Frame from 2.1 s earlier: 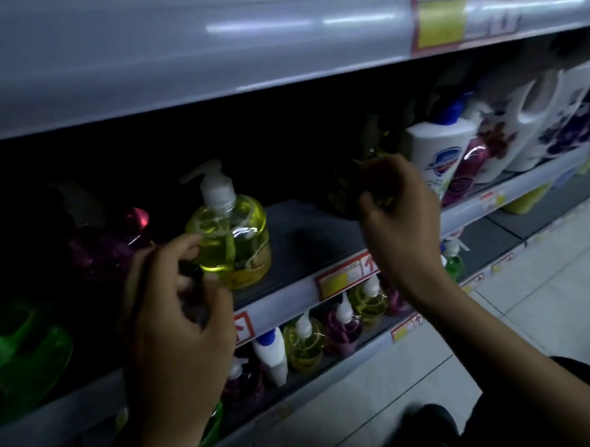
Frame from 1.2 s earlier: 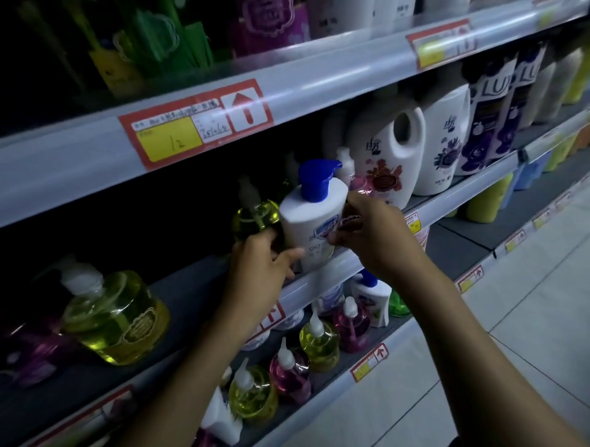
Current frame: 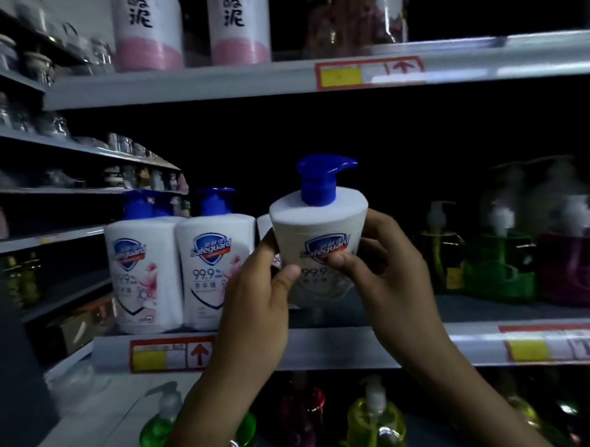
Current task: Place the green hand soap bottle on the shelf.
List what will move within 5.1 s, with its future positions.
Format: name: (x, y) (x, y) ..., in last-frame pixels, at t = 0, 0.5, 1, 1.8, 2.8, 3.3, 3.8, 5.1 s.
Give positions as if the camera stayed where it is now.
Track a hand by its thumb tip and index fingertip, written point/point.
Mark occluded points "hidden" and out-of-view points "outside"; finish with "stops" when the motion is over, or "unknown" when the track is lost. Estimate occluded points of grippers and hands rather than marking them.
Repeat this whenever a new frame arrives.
white Safeguard bottle with green leaf label: (319, 241) (305, 259) (290, 259) (295, 295) stops
left hand: (298, 260)/(304, 240) (282, 327)/(270, 269) (274, 344)/(263, 292) outside/(338, 415) (249, 435)/(256, 417) outside outside outside/(302, 437)
right hand: (331, 258)/(341, 217) (298, 294)/(311, 241) (281, 303)/(302, 243) outside/(406, 408) outside outside outside outside/(296, 401)

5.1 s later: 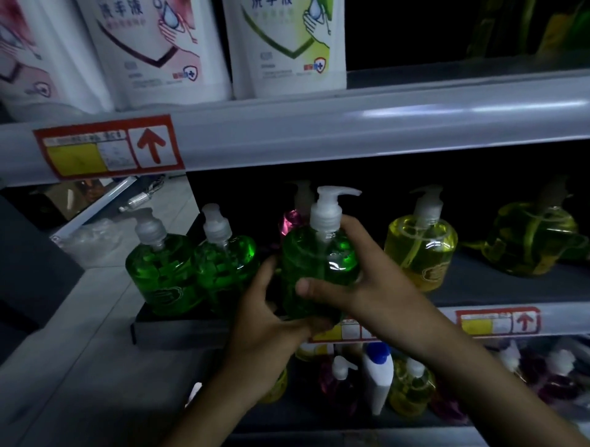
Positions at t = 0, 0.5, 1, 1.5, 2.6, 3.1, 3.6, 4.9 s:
green hand soap bottle: (164, 271) (164, 271) (157, 262) (163, 262) (173, 244) (182, 237) stops
green hand soap bottle: (227, 269) (227, 269) (221, 267) (223, 266) (232, 253) (237, 242) stops
green hand soap bottle: (320, 263) (286, 267) (283, 262) (290, 260) (295, 239) stops
green hand soap bottle: outside outside outside outside outside outside outside (581, 252)
pink hand soap bottle: (295, 221) (299, 219) (303, 217) (306, 215) (372, 242) stops
yellow hand soap bottle: (530, 237) (530, 237) (530, 237) (530, 237) (530, 237) (530, 237) (530, 237) (487, 226)
left hand: (335, 320)/(313, 252) (182, 265)/(166, 225) (221, 288)/(194, 237) (214, 287)/(186, 232) (226, 277)/(199, 231) (237, 266)/(216, 226) (470, 272)/(470, 249) (499, 256)/(531, 207)
right hand: (294, 279)/(305, 215) (264, 283)/(275, 214) (270, 267)/(278, 217) (294, 214)/(305, 219) (261, 270)/(257, 223) (284, 274)/(280, 224) (587, 263)/(577, 247) (584, 207)/outside

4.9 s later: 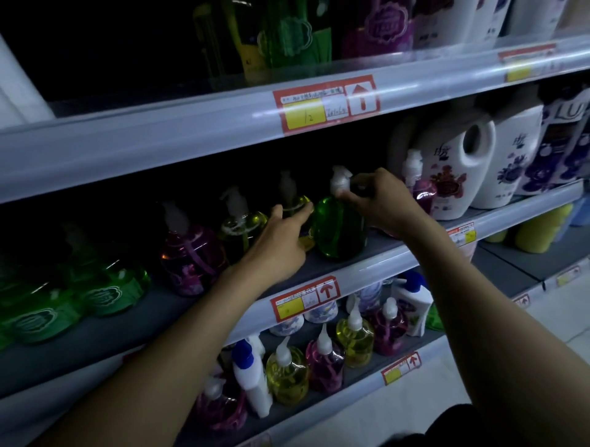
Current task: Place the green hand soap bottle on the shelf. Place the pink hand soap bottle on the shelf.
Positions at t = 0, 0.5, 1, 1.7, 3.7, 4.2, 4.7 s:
green hand soap bottle: (339, 224) (339, 240) (99, 300) outside hidden hidden hidden
green hand soap bottle: (435, 318) (435, 318) (435, 318) (435, 318) (435, 318) (435, 318) (440, 301)
left hand: (297, 241)/(309, 195) (328, 285)/(307, 229) (146, 338)/(87, 278) outside (245, 411)/(251, 405) (366, 337)/(367, 314) (405, 343)/(405, 318)
right hand: (335, 188)/(353, 202) (339, 171)/(335, 182) (104, 251)/(95, 255) outside unknown

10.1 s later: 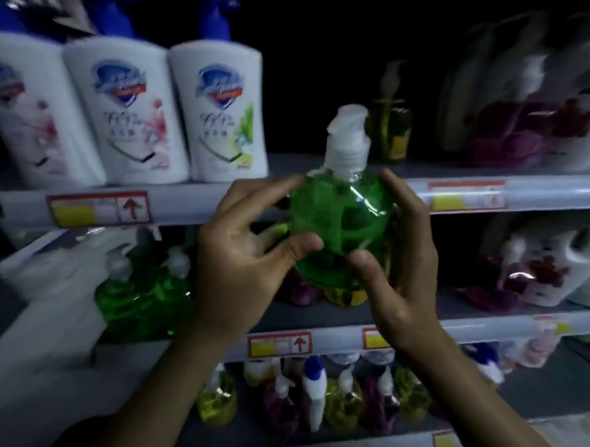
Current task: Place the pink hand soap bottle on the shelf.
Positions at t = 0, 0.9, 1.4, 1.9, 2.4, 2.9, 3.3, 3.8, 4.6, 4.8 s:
green hand soap bottle: (340, 221) (243, 288) (235, 292) (238, 290) (236, 295) stops
pink hand soap bottle: (304, 273) (304, 273) (304, 273) (304, 273) (304, 273) (308, 266) (307, 270) (304, 262) (285, 265) (284, 265)
yellow hand soap bottle: (349, 275) (349, 275) (349, 275) (349, 275) (349, 275) (349, 275) (348, 275) (381, 281) (386, 281) (386, 281)
left hand: (319, 229)/(300, 176) (230, 313)/(220, 272) (122, 289)/(120, 272) (152, 290)/(132, 272) (208, 299)/(200, 269) (206, 299)/(206, 274) (313, 292)/(321, 249) (314, 288)/(316, 247) (278, 307)/(279, 285) (284, 311)/(291, 290)
right hand: (355, 235)/(380, 173) (248, 301)/(246, 256) (248, 292)/(255, 256) (218, 308)/(211, 270) (244, 249)/(249, 262) (270, 244)/(270, 255) (340, 261)/(367, 257) (377, 262)/(398, 236) (301, 270)/(296, 271) (304, 276)/(299, 258)

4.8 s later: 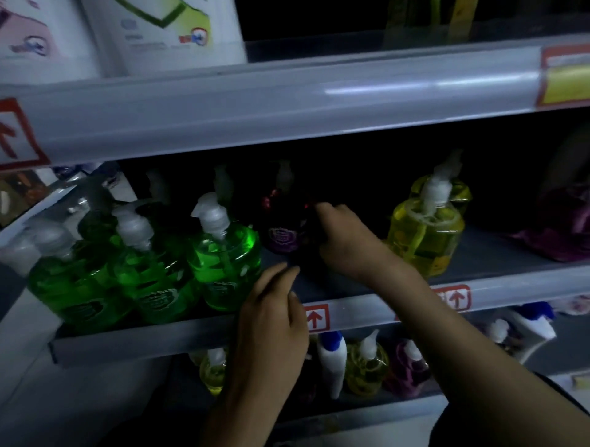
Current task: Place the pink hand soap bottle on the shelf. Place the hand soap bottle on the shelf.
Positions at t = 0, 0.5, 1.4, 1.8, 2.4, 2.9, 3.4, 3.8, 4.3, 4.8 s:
pink hand soap bottle: (286, 221) (286, 218) (286, 218) (286, 218) (286, 218) (282, 202) (286, 201) (279, 204) stops
pink hand soap bottle: (564, 221) (564, 221) (585, 208) (524, 242) (307, 239) (303, 248) (294, 250) stops
white bottle with blue pump: (332, 363) (332, 363) (332, 363) (332, 363) (332, 363) (332, 363) (332, 363) (332, 363) (332, 364) (324, 379)
left hand: (290, 283)/(296, 253) (486, 259)/(495, 245) (584, 226)/(559, 180) (552, 286)/(495, 218) (309, 278)/(278, 225) (315, 285)/(320, 227) (299, 296)/(310, 238) (314, 349)/(317, 358) (311, 374)/(319, 351) (327, 419)/(335, 371)
right hand: (314, 234)/(305, 211) (583, 252)/outside outside (585, 249)/(570, 190) (309, 253)/(326, 203) (324, 198)/(303, 204) (298, 191)/(280, 210) (346, 259)/(340, 266) (331, 339)/(327, 314) (324, 408)/(323, 370)

